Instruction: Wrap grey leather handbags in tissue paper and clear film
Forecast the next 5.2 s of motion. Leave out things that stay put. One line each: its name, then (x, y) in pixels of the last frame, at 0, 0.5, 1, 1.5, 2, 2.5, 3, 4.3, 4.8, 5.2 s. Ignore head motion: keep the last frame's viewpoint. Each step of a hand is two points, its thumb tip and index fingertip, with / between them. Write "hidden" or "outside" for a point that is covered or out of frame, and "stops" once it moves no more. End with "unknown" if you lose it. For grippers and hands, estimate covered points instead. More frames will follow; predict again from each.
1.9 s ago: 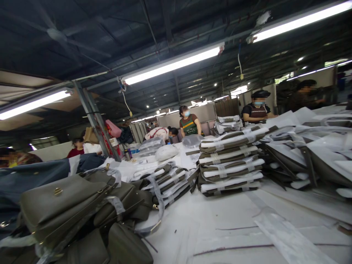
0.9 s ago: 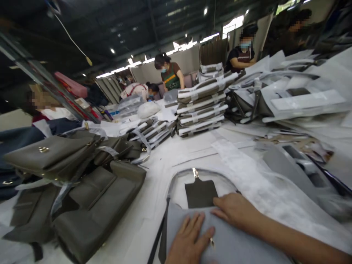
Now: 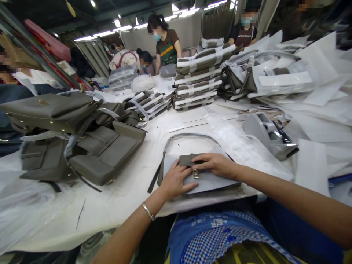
flat white foam strip: (312, 167) (312, 167) (312, 167) (312, 167) (312, 167) (315, 163) (208, 153) hidden hidden hidden
left hand: (197, 185)/(197, 169) (191, 188)/(202, 182) (192, 191)/(202, 185) (196, 189)/(203, 181) (196, 189)/(204, 181) unknown
right hand: (203, 166)/(192, 169) (202, 171)/(193, 172) (195, 177)/(195, 177) (215, 154)/(212, 154) (247, 173)/(241, 165) (309, 171)/(333, 157) (235, 175)/(218, 155) (269, 189)/(259, 179) unknown

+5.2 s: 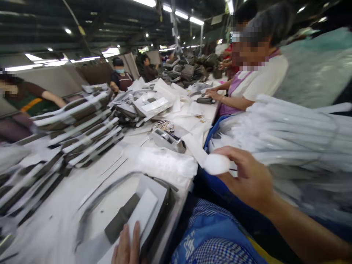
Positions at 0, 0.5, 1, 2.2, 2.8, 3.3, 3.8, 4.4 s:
grey leather handbag with tissue-covered flap: hidden (131, 230) (127, 232) hidden hidden (101, 249) (104, 246) (100, 241)
flat white foam strip: hidden (127, 233) (124, 232) hidden hidden (92, 259) outside outside
white foam tube: (219, 164) (162, 240) (146, 246) hidden hidden (133, 223) (130, 216) (127, 213)
right hand: (212, 167)/(212, 156) (188, 219)/(177, 216) (157, 236)/(148, 239) unknown

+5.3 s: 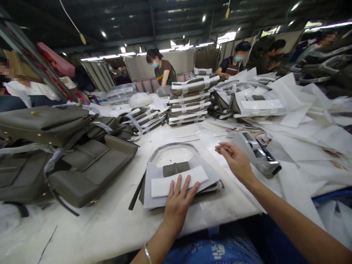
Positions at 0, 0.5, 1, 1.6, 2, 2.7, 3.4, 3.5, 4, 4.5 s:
grey leather handbag with tissue-covered flap: (179, 181) (177, 188) (176, 185) (172, 177) (174, 177) (173, 176) (173, 177) (173, 177) stops
flat white foam strip: (179, 181) (178, 191) (176, 186) (172, 179) stops
clear film strip: (212, 209) (190, 157) (191, 154) (196, 175) (198, 183) (199, 184) (200, 184) (200, 184) (196, 175) (197, 175)
left hand: (189, 194)/(199, 184) (190, 206)/(198, 194) (186, 201)/(195, 190) (182, 189)/(190, 178) (179, 189)/(189, 175) (197, 195)/(196, 178) (194, 190)/(196, 177) (193, 189)/(196, 177) (195, 187)/(196, 176) (196, 188)/(196, 177)
right hand: (220, 150)/(217, 145) (184, 156)/(186, 152) (186, 151)/(187, 150) (202, 177)/(189, 177) (205, 185)/(195, 182) (203, 177)/(196, 177) (191, 173)/(185, 166) (196, 185)/(189, 169) (200, 187)/(191, 171) (217, 202)/(207, 197)

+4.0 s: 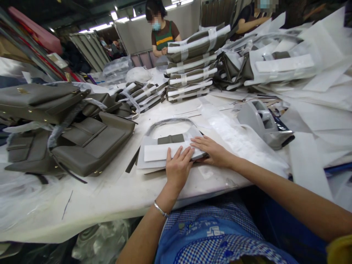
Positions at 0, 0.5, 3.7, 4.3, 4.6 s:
grey leather handbag with tissue-covered flap: (172, 151) (172, 152) (178, 158) stops
flat white foam strip: (171, 151) (171, 151) (175, 158) stops
clear film strip: (195, 149) (195, 148) (204, 160) stops
small piece of clear tape: hidden hidden (283, 121) (309, 109) (292, 141)
left hand: (193, 160)/(194, 149) (194, 160)/(194, 149) (193, 168)/(201, 161) stops
right hand: (198, 160)/(190, 144) (215, 173)/(205, 169) (279, 111)/(276, 117) (312, 109)/(301, 115) (295, 139)/(290, 145)

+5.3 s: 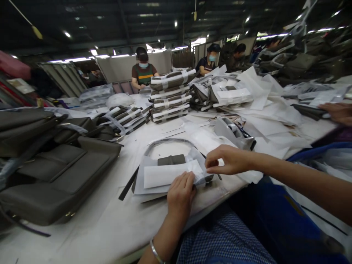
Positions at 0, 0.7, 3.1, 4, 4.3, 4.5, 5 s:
grey leather handbag with tissue-covered flap: (172, 175) (171, 175) (171, 171) (169, 164) (168, 162) (167, 160) (151, 151)
flat white foam strip: (171, 175) (171, 175) hidden hidden hidden (163, 155) hidden
white foam tube: hidden hidden hidden hidden hidden (171, 164) (151, 154)
clear film strip: (197, 172) (197, 175) (193, 168) (185, 156) (182, 152) (180, 149) (156, 134)
small piece of clear tape: (206, 166) (191, 170) hidden hidden hidden hidden hidden
right hand: (210, 172)/(209, 173) (193, 176)/(196, 172) (205, 180)/(190, 173) unknown

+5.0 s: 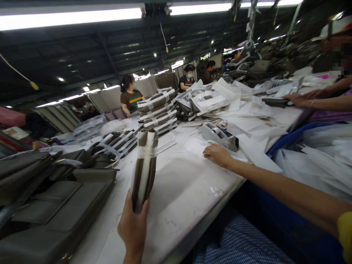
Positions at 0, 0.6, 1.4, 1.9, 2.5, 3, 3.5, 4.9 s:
grey leather handbag with tissue-covered flap: (144, 169) (151, 170) (155, 165) (168, 173) (181, 190) stops
flat white foam strip: hidden hidden hidden (167, 172) (183, 190) (187, 192) (187, 191) (184, 191)
white foam tube: (145, 172) (152, 172) (157, 166) hidden hidden hidden hidden hidden
clear film strip: (146, 152) (155, 153) (160, 149) (184, 158) hidden hidden hidden hidden
clear film strip: (212, 155) (208, 176) (189, 208) (191, 228) (167, 173) (162, 171) (156, 176) (185, 214)
left hand: (144, 196)/(128, 188) (146, 198)/(133, 187) (149, 195)/(137, 182) (161, 200)/(162, 187) (181, 217)/(186, 205) (183, 221)/(188, 208) (183, 221)/(188, 207) (181, 221)/(181, 205)
right hand: (205, 157)/(203, 157) (195, 173)/(193, 172) (171, 181)/(166, 174) (182, 204)/(172, 200) (159, 173)/(166, 172) (155, 168)/(156, 169) (152, 171)/(150, 171) (166, 190)/(168, 188)

